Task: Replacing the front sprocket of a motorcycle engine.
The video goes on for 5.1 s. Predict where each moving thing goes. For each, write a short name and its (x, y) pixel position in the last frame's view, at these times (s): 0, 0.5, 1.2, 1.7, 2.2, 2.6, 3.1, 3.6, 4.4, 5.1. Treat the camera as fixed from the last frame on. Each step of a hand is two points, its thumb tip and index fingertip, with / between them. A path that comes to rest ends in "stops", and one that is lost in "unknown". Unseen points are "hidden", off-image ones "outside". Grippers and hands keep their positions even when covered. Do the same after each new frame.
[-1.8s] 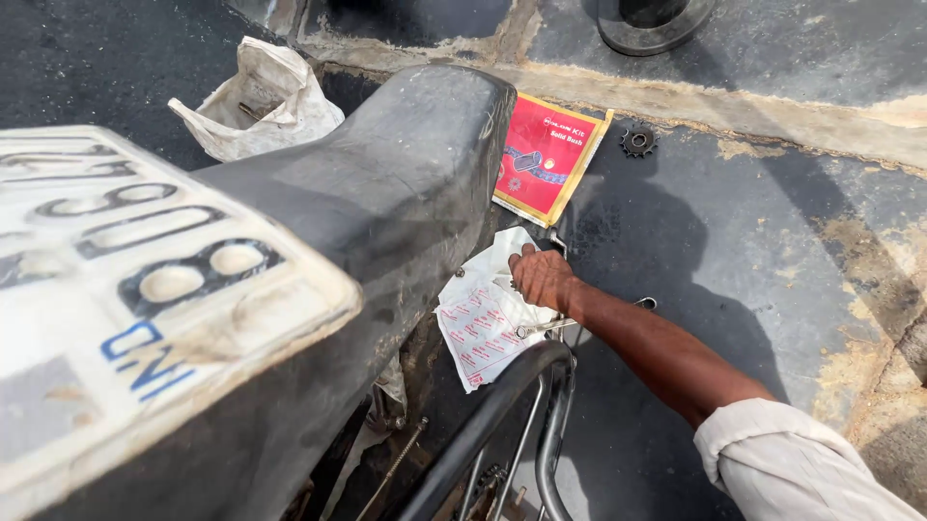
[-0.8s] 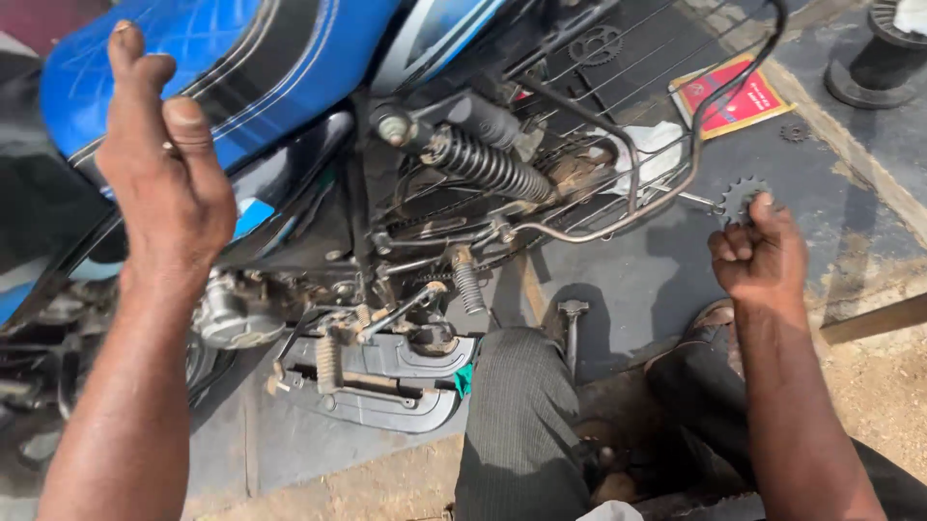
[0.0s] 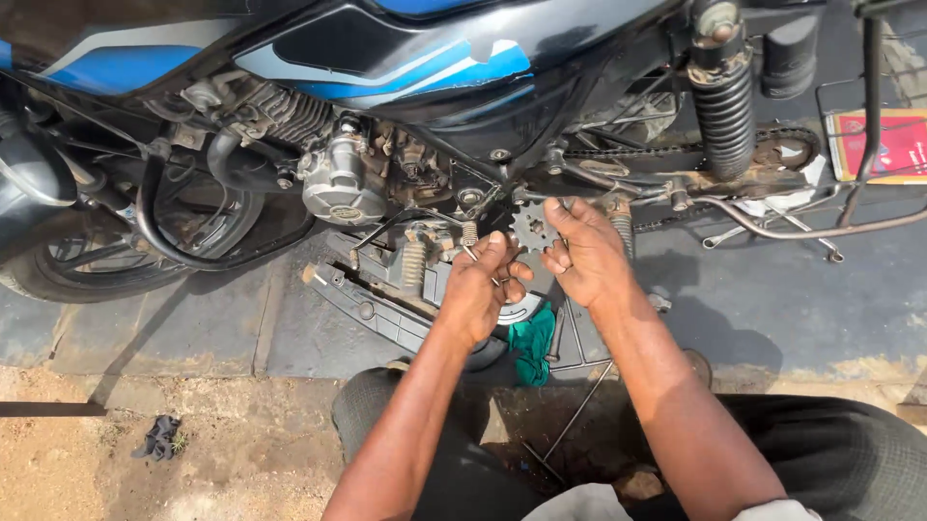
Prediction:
small toothed steel sprocket: (533, 227) (503, 234) hidden hidden hidden (525, 261) (475, 268) (397, 287) (356, 266) (343, 281)
thin silver metal pin: (477, 259) (471, 234) (538, 269) (576, 283) (578, 265) (515, 205) (462, 215) (358, 245) (306, 238) (292, 253)
flat steel chisel: (558, 331) (558, 331) (558, 331) (558, 331) (558, 331) (558, 331) (558, 331) (595, 324) (398, 179) (412, 179)
green cloth rag: (532, 344) (532, 344) (532, 344) (532, 344) (532, 344) (532, 344) (546, 323) (531, 358) stops
left hand: (501, 231)/(520, 242) (485, 213)/(496, 221) (557, 274)/(565, 271) (579, 288)/(577, 278) (595, 263)/(590, 259) (535, 202)/(545, 215) (478, 208)/(489, 219) (375, 231)/(392, 235) (317, 218)/(333, 220) (303, 233)/(322, 235)
right hand: (557, 201)/(559, 210) (553, 207)/(549, 205) (557, 255)/(559, 255) (590, 256)/(577, 269) (618, 254)/(605, 261) (599, 361)/(608, 360) (506, 372)/(517, 355) (595, 347)/(604, 348) (451, 203)/(459, 182) (452, 203)/(463, 180)

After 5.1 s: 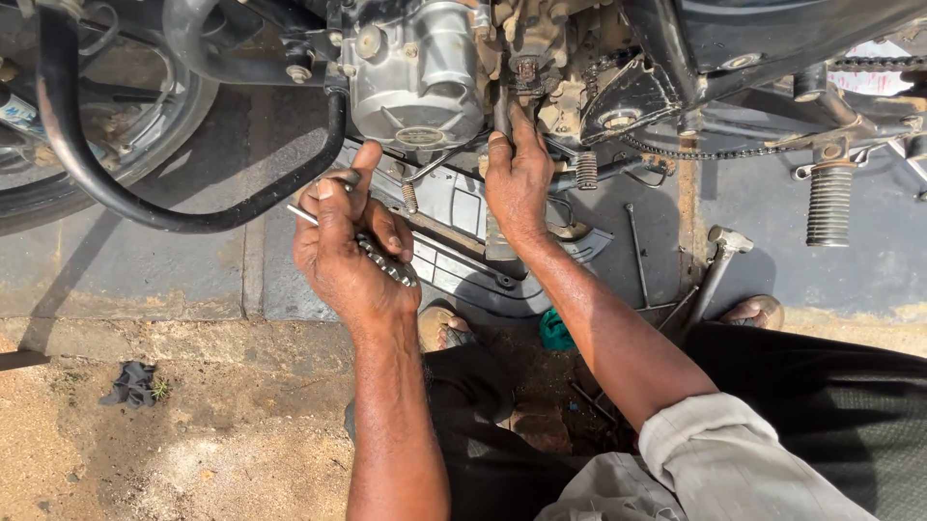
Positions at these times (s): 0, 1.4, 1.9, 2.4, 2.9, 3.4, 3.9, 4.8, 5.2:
small toothed steel sprocket: (385, 262) (392, 265) (395, 261) (400, 266) (404, 264) (405, 260) (412, 255) (417, 246) (421, 241)
thin silver metal pin: (303, 214) (333, 209) (338, 204) (343, 206) (346, 205) (345, 199) (357, 194) (366, 184) (371, 179)
flat steel chisel: (503, 107) (525, 112) (533, 119) (530, 123) (531, 125) (557, 102) (573, 94) (640, 80) (681, 46)
left hand: (322, 183)/(350, 186) (363, 188)/(381, 198) (367, 189)/(383, 203) (374, 189)/(392, 198) (379, 186)/(395, 195) (377, 179)/(396, 190) (387, 176)/(402, 186) (394, 166)/(408, 177) (398, 165)/(410, 176)
right hand: (498, 135)/(515, 104) (507, 134)/(522, 97) (527, 128)/(528, 122) (518, 119)/(512, 107) (514, 126)/(512, 112) (524, 124)/(523, 109) (515, 127)/(517, 109) (498, 138)/(501, 111) (500, 132)/(511, 105)

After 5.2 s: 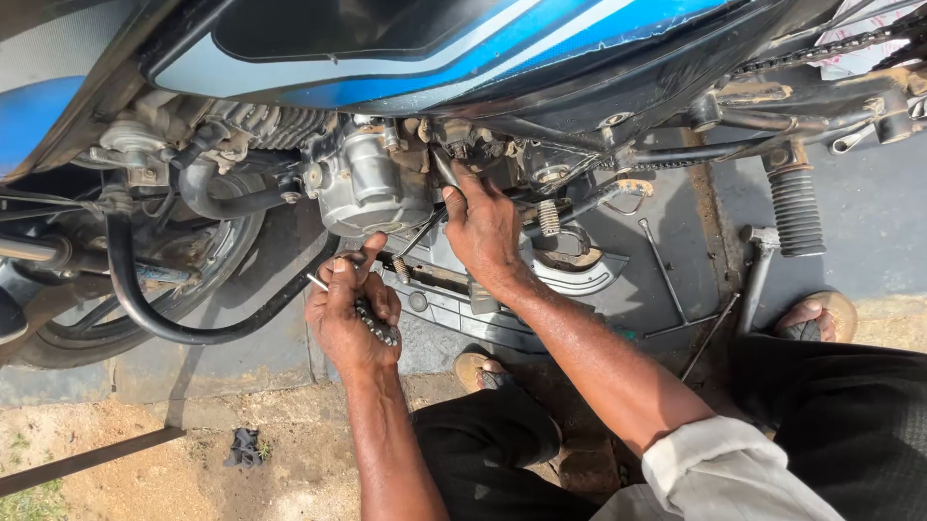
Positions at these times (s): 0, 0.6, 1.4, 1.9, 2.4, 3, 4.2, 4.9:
small toothed steel sprocket: (375, 323) (374, 348) (383, 342) (386, 332) (395, 325) (389, 327) stops
thin silver metal pin: (319, 282) (313, 304) (329, 297) (334, 285) (344, 278) (335, 280) stops
flat steel chisel: (446, 169) (438, 139) (468, 175) (468, 185) (453, 192) (463, 179) (473, 190) (478, 208)
left hand: (339, 265)/(355, 269) (330, 286)/(348, 284) (344, 281)/(365, 282) (348, 270)/(370, 266) (360, 264)/(382, 262) (349, 262)/(373, 260) (353, 259)/(371, 255) (350, 266)/(368, 264)
right hand: (449, 195)/(455, 168) (453, 155)/(450, 131) (468, 189)/(468, 176) (465, 206)/(474, 187) (459, 203)/(458, 193) (468, 189)/(472, 181) (471, 190)/(470, 197) (475, 189)/(471, 201)

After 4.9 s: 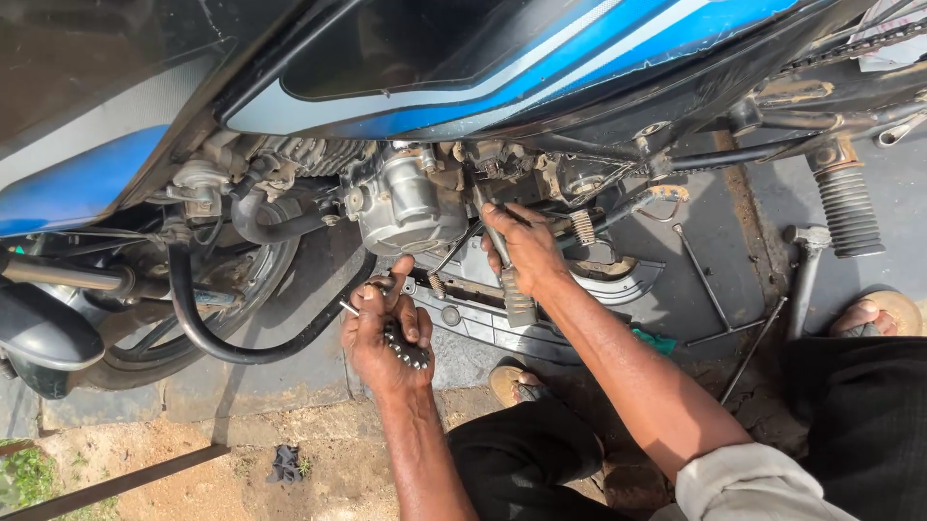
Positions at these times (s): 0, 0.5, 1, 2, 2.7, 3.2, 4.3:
thin silver metal pin: (350, 308) (351, 310) (350, 308) (341, 309) (336, 310) stops
flat steel chisel: (490, 224) (487, 223) (478, 222) (478, 213) (476, 215) (481, 220) (463, 201)
left hand: (366, 291)/(383, 288) (366, 295)/(383, 291) (367, 291)/(385, 288) (357, 292)/(379, 290) (355, 292)/(374, 290) (351, 297)/(370, 297) (346, 291)/(366, 291)

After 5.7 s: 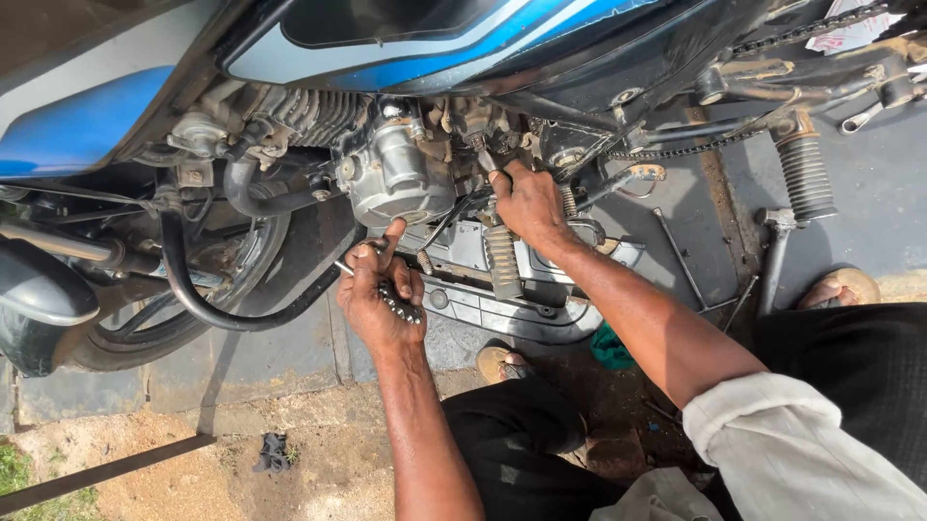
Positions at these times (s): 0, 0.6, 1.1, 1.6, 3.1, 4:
small toothed steel sprocket: (400, 304) (410, 309) (407, 314) (412, 302) (413, 290) (396, 304)
thin silver metal pin: (345, 268) (355, 271) (353, 275) (360, 262) (359, 250) (337, 267)
flat steel chisel: (487, 162) (502, 171) (496, 185) (472, 178) (502, 167) (505, 172)
left hand: (364, 252)/(382, 251) (373, 241)/(389, 242) (369, 246)/(387, 246) (375, 244)/(392, 243) (375, 235)/(391, 232) (352, 247)/(372, 247)
right hand: (489, 181)/(500, 182) (504, 181)/(515, 188) (494, 194)/(511, 189) (483, 196)/(495, 187) (508, 196)/(517, 181) (507, 191)/(522, 178)

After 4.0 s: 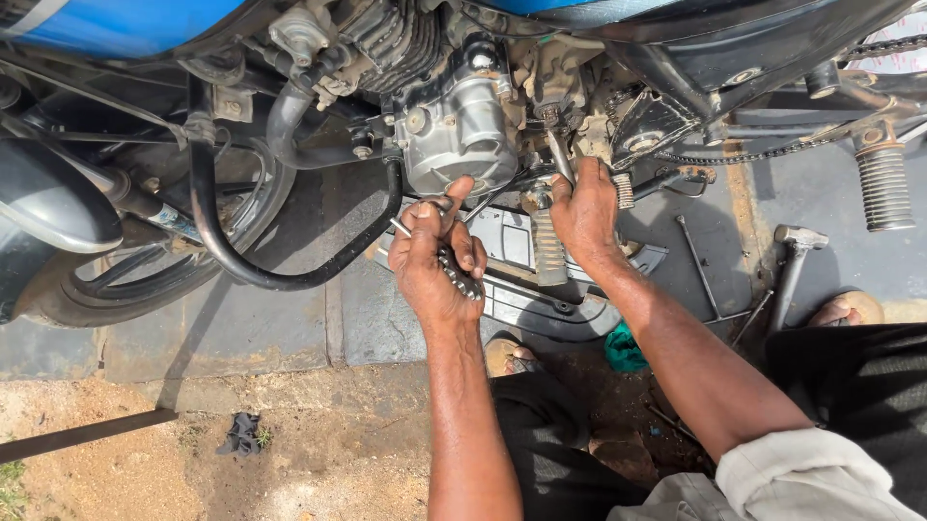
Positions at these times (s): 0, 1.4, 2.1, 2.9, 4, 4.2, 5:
small toothed steel sprocket: (459, 275) (469, 261) stops
thin silver metal pin: (401, 227) (413, 212) stops
flat steel chisel: (559, 156) (565, 185) (569, 167) (574, 144) (601, 127) (592, 131) (606, 136)
left hand: (420, 208)/(440, 211) (436, 200)/(454, 202) (439, 192)/(460, 195) stops
right hand: (558, 176)/(576, 165) (563, 179)/(560, 182) (558, 167)/(567, 139) (575, 167)/(588, 135) (592, 145)/(600, 134) (590, 149)/(599, 135) (602, 159)/(602, 152)

